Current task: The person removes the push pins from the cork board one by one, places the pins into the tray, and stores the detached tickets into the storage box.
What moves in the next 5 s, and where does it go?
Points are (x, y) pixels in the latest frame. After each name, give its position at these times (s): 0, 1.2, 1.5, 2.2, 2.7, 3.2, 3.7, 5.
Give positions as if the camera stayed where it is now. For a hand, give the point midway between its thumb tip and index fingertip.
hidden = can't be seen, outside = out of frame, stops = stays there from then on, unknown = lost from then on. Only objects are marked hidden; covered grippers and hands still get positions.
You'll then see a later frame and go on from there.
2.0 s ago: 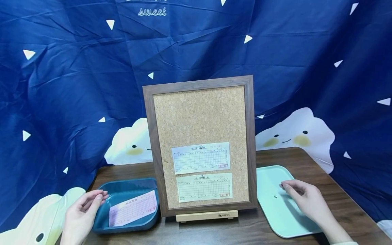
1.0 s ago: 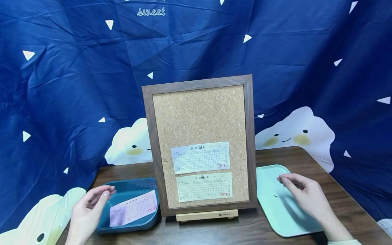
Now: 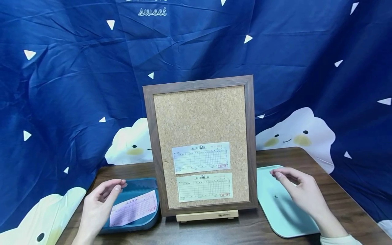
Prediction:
left hand: (127, 181) (141, 173) (143, 171) (150, 166) (154, 162) (159, 162) (164, 158) (178, 153)
right hand: (278, 173) (271, 166) (268, 165) (259, 162) (249, 158) (240, 156) (230, 156) (216, 148)

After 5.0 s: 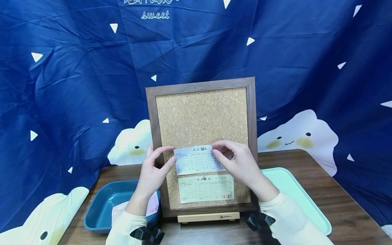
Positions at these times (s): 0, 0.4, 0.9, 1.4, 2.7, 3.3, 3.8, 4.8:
right hand: (217, 149) (214, 149) (211, 150) stops

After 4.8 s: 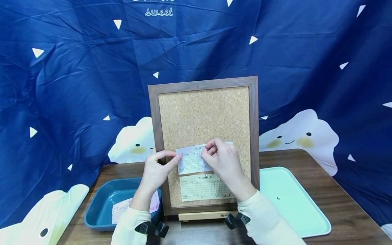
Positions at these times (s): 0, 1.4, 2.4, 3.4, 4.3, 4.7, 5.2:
white printed ticket: (205, 159) (205, 159) (200, 158) (194, 158) (188, 159) (184, 160) (181, 160)
small metal push pin: (205, 147) (205, 149) (209, 150) (212, 150) (215, 150) stops
left hand: (184, 156) (184, 157) (179, 157) (174, 157) (168, 157) (164, 156) (161, 157)
right hand: (211, 150) (211, 151) (214, 151) (218, 152) (220, 152) (222, 151) (224, 151)

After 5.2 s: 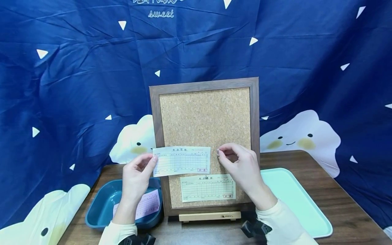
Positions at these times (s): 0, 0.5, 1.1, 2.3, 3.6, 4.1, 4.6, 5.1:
white printed ticket: (182, 161) (178, 161) (175, 159) (168, 160) (157, 166) (153, 168) (149, 171) (145, 173)
small metal push pin: (218, 151) (220, 151) (224, 152) (232, 154) (243, 157) (248, 158) (256, 158) (262, 162)
left hand: (161, 157) (157, 156) (154, 157) (145, 158) (134, 164) (130, 167) (127, 169) (123, 171)
right hand: (225, 151) (225, 152) (230, 153) (238, 155) (249, 157) (255, 159) (262, 160) (268, 163)

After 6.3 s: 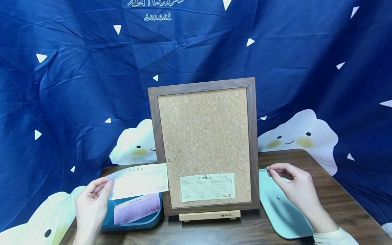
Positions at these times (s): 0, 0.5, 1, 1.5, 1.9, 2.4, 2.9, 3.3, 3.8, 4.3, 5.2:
white printed ticket: (137, 180) (132, 182) (131, 184) (128, 187) (127, 190) (127, 193) (129, 197) (130, 199) (131, 203) (138, 209) (138, 209)
small metal push pin: (268, 169) (271, 173) (275, 177) (278, 180) (279, 181) (281, 184) (281, 188) (282, 192) (283, 195) stops
left hand: (116, 178) (112, 180) (109, 183) (106, 186) (105, 189) (106, 192) (108, 195) (110, 197) (113, 199) (112, 200) (120, 194)
right hand: (274, 170) (277, 173) (281, 176) (283, 180) (284, 181) (286, 185) (287, 189) (288, 192) (289, 194) (289, 194) (289, 188)

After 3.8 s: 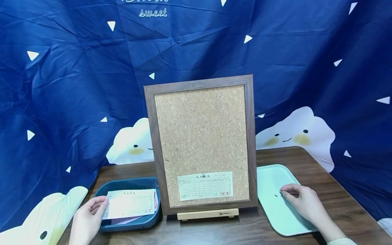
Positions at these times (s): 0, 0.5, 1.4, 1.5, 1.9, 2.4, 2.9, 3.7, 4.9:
white printed ticket: (129, 203) (136, 209) stops
left hand: (111, 199) (110, 200) (117, 194) (118, 193) (120, 192) (125, 190) (131, 190) (139, 186) (151, 183)
right hand: (286, 191) (287, 191) (287, 186) (287, 185) (286, 183) (284, 180) (280, 178) (276, 176) (269, 174)

